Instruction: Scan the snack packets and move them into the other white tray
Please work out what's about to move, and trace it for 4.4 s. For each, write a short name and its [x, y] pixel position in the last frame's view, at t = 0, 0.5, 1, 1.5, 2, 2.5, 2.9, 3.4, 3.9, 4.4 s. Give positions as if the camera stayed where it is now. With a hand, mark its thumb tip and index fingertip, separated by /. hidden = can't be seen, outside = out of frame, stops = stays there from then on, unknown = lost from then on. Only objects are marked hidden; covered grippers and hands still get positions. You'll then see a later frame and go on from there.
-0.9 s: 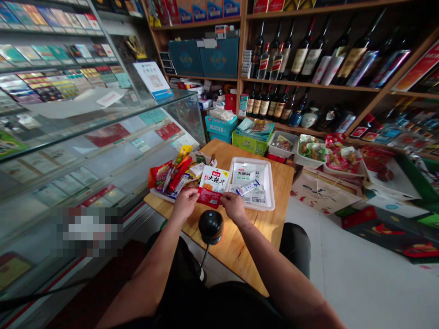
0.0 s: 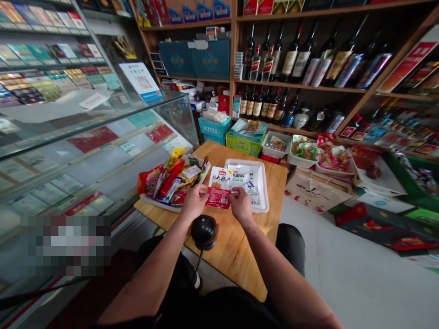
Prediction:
red and white snack packet: [220, 187] [242, 182] [246, 183] stops
slim blue and white snack packet: hidden hidden hidden hidden hidden [210, 199] [212, 199] [212, 199] [213, 205] [215, 209]
left hand: [209, 194]/[209, 190] [232, 191]/[235, 187] [184, 192]/[182, 192] [171, 195]/[170, 197] [171, 197]/[169, 199] [197, 205]/[199, 199] [196, 196]/[195, 197] [201, 200]/[199, 200] [201, 207]/[202, 205] [203, 209]/[204, 208]
right hand: [233, 196]/[231, 191] [250, 192]/[250, 188] [246, 191]/[246, 187] [239, 192]/[238, 189] [227, 196]/[224, 195] [215, 194]/[216, 197] [219, 197]/[219, 198] [219, 199]/[220, 199] [224, 208]/[222, 206] [228, 210]/[224, 209]

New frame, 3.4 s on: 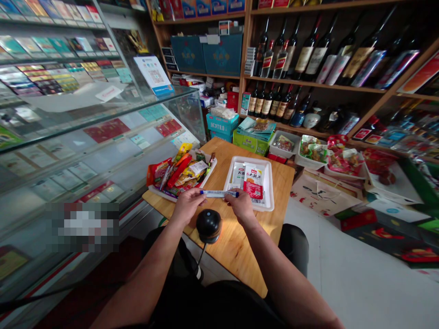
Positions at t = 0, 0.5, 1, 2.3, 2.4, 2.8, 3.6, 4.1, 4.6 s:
slim blue and white snack packet: [218, 194] [218, 201] [220, 204] [251, 185] stops
small white snack packet: [198, 169] [198, 169] [198, 169] [198, 169] [198, 169] [200, 166] [212, 182] [219, 191] [215, 192]
left hand: [208, 195]/[205, 194] [207, 201]/[208, 199] [209, 203]/[210, 202] [228, 187]/[230, 180] [219, 181]/[219, 176] [199, 172]/[197, 164] [211, 194]/[205, 181] [210, 199]/[209, 190] [207, 198]/[206, 189]
right hand: [226, 195]/[226, 195] [229, 203]/[227, 202] [233, 206]/[229, 205] [254, 194]/[253, 189] [253, 195]/[252, 191] [247, 196]/[244, 191] [221, 191]/[221, 190] [221, 198]/[220, 193] [224, 196]/[224, 193]

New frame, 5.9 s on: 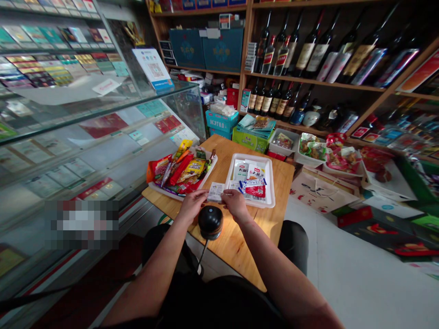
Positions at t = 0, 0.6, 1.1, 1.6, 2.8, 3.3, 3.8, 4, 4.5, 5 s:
small white snack packet: [216, 192] [216, 191] [220, 186] [240, 183] [258, 192] stops
pink and white snack pouch: hidden hidden hidden hidden [167, 169] [174, 175] [206, 196] [199, 205] [213, 188] [218, 191]
left hand: [209, 194]/[210, 191] [209, 194]/[209, 192] [213, 190]/[213, 188] [236, 189]/[237, 185] [166, 173]/[164, 174] [163, 172]/[159, 171] [201, 188]/[203, 186] [202, 186]/[209, 189] [207, 193]/[208, 191] [211, 191]/[211, 192]
right hand: [222, 194]/[223, 192] [220, 195]/[222, 191] [224, 193]/[225, 188] [244, 191]/[246, 185] [249, 195]/[249, 191] [230, 199]/[227, 199] [215, 208]/[210, 209] [213, 210]/[214, 213] [226, 196]/[224, 199] [228, 197]/[228, 202]

